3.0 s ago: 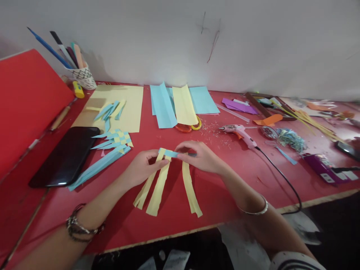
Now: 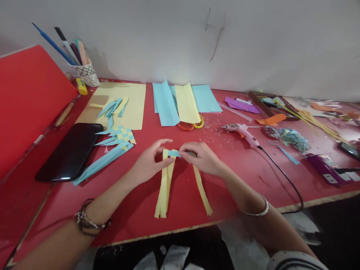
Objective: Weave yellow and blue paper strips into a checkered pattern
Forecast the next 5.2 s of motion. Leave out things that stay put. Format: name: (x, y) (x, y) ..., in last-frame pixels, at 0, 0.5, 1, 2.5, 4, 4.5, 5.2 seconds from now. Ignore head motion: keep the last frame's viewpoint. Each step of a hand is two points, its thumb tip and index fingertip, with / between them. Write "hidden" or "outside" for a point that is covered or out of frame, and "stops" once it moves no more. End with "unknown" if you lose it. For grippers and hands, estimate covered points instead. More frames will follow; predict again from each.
light blue paper strip: (175, 154) (176, 152) (177, 151) (175, 157) (171, 141) (179, 140) (176, 138)
bunch of yellow paper strips: (165, 186) (162, 182) (163, 182) (164, 190) (160, 176) (165, 177) (168, 175)
folded yellow paper strip: (200, 186) (200, 185) (199, 185) (199, 189) (184, 165) (192, 164) (186, 163)
left hand: (174, 157)/(171, 142) (173, 154)/(171, 143) (175, 158)/(175, 155) (173, 155)/(172, 160) (161, 142)/(161, 147) stops
right hand: (179, 153)/(181, 160) (181, 152)/(183, 159) (181, 151)/(184, 159) (177, 156)/(179, 162) (187, 140)/(187, 145) (182, 141)/(180, 151) (178, 145)/(174, 155)

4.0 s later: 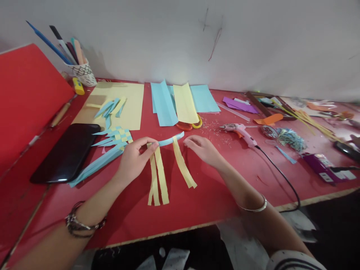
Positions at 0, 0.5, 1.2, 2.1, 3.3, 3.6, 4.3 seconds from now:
light blue paper strip: (169, 141) (177, 141) (174, 138) (176, 141) (177, 145) (178, 145) (182, 141)
bunch of yellow paper strips: (159, 176) (163, 178) (166, 176) (170, 177) (173, 180) (170, 181) (179, 179)
folded yellow paper strip: (182, 165) (191, 165) (185, 163) (183, 169) (180, 179) (176, 182) (187, 176)
left hand: (159, 143)/(159, 148) (161, 145)/(161, 149) (161, 143)/(161, 149) (164, 146)/(164, 152) (167, 149)/(166, 152) (166, 149)/(166, 153) (170, 151)/(169, 154)
right hand: (185, 140)/(185, 145) (180, 141)/(178, 151) (177, 145)/(173, 156) (173, 152)/(173, 162) (171, 156)/(184, 164) (169, 158)/(183, 165) (170, 149)/(171, 151)

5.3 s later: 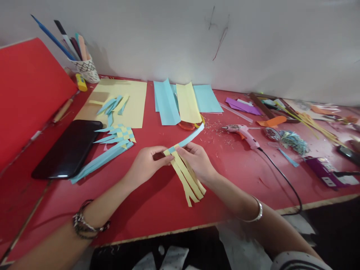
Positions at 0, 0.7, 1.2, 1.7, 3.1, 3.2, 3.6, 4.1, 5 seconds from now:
light blue paper strip: (186, 140) (179, 145) (166, 150) (158, 155) stops
bunch of yellow paper strips: (186, 177) (190, 183) (191, 182) (187, 174) (183, 171) (182, 171) (182, 170) (177, 171) (170, 171)
left hand: (176, 156)/(174, 159) (168, 167)/(161, 166) (157, 197)/(166, 181) (159, 211)/(168, 186) (158, 208)/(166, 188) (157, 208)/(165, 188) (156, 208)/(166, 179) (155, 207)/(166, 180) (155, 207)/(164, 183)
right hand: (175, 147)/(175, 151) (171, 158)/(170, 161) (164, 170)/(164, 174) (180, 163)/(180, 163) (186, 174)/(196, 181) (186, 174)/(196, 179) (187, 172)/(188, 175) (173, 177)/(182, 183) (170, 173)/(173, 180)

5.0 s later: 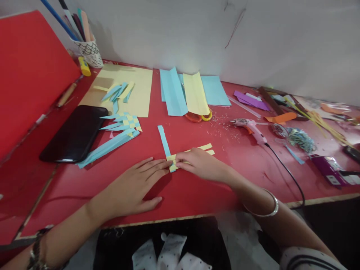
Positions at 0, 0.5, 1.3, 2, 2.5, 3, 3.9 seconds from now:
bunch of yellow paper strips: (175, 162) (175, 162) (182, 161) (179, 160) (180, 161) (179, 161) (191, 157)
right hand: (176, 163)/(179, 170) (176, 166)/(178, 172) (185, 164)/(184, 162) (176, 156)/(183, 165) (175, 157)/(184, 165) (176, 157)/(184, 167) (209, 142)/(207, 142)

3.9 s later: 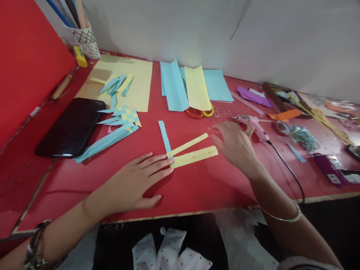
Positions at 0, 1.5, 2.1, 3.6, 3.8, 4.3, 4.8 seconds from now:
bunch of yellow paper strips: (192, 154) (183, 158) (183, 158) (192, 154) (193, 154) (193, 154) (186, 157)
left hand: (163, 194)/(173, 172) (162, 193)/(173, 172) (163, 193)/(173, 172) (161, 194)/(173, 167) (163, 195)/(172, 167) (174, 176)/(174, 167) (180, 162)/(170, 160)
right hand: (211, 138)/(208, 138) (177, 148)/(182, 156) (176, 149)/(184, 157) (203, 142)/(207, 148) (203, 141)/(206, 148) (203, 141)/(205, 149) (179, 149)/(181, 158)

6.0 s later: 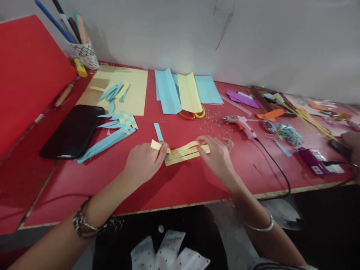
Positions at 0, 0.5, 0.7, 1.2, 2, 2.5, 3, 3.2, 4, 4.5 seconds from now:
bunch of yellow paper strips: (183, 152) (183, 153) (182, 152) (177, 153) (174, 152) (182, 152) (180, 154) stops
left hand: (164, 145)/(163, 151) (165, 147)/(165, 150) (166, 147)/(167, 150) (163, 148)/(167, 155) (165, 148)/(158, 163) (164, 147)/(154, 163) (162, 146)/(154, 163) (162, 145)/(154, 163) (159, 144)/(150, 159) (159, 144)/(151, 159)
right hand: (202, 145)/(196, 141) (197, 140)/(193, 141) (194, 135)/(189, 140) (175, 137)/(169, 135) (166, 142)/(164, 137) (198, 139)/(197, 135) (191, 156)/(187, 153) (190, 156)/(187, 151) (183, 153)/(183, 150) (185, 152)/(184, 149)

